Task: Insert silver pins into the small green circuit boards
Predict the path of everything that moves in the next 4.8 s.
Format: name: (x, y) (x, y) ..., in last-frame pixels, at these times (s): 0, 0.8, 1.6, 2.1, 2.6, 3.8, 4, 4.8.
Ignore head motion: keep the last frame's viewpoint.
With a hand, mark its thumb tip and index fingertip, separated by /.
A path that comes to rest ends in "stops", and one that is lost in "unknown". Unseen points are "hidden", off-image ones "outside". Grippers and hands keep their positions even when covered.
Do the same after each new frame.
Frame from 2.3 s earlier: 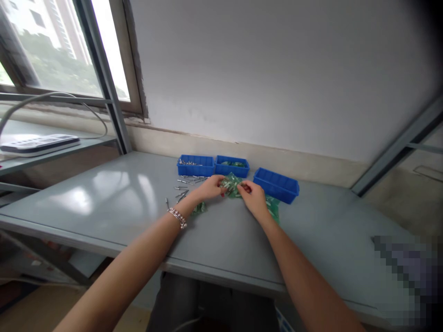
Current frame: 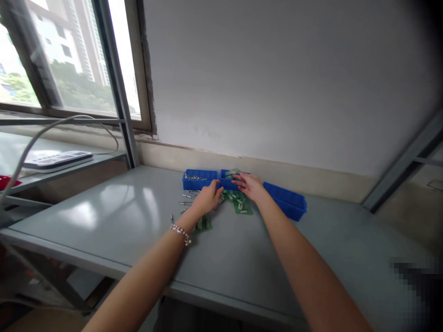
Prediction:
silver metal pin: hidden (218, 198) (218, 199) (225, 199) (240, 203) stops
left hand: (223, 188)/(221, 183) (213, 201)/(218, 198) (215, 204)/(215, 203) (226, 203)/(224, 202) (235, 208)/(239, 205) (239, 205)/(239, 204) stops
right hand: (240, 175)/(240, 175) (257, 191)/(253, 188) (385, 251)/(406, 243) (283, 196)/(282, 192) (247, 211)/(242, 206) stops

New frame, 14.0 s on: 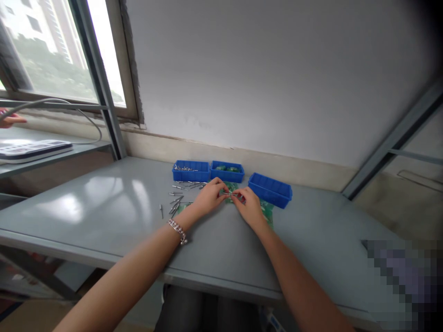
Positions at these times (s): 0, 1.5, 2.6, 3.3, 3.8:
silver metal pin: (229, 195) (229, 194) (226, 192) (212, 175) (177, 167)
left hand: (228, 195)/(228, 193) (229, 195)/(228, 193) (228, 193)/(227, 193) (210, 175)/(210, 176) (174, 163)/(172, 162)

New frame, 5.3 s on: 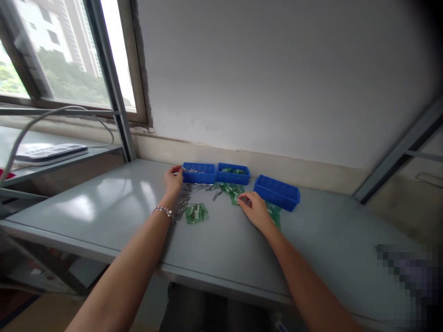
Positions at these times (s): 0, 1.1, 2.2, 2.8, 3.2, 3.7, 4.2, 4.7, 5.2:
silver metal pin: (217, 196) (217, 196) (225, 188) (233, 194) (234, 197) (236, 197) (235, 195) stops
left hand: (182, 169)/(182, 167) (213, 188)/(213, 185) (224, 194)/(228, 188) (235, 197)/(236, 192) (239, 199)/(237, 196) (238, 200)/(235, 198) (237, 196)/(236, 192) stops

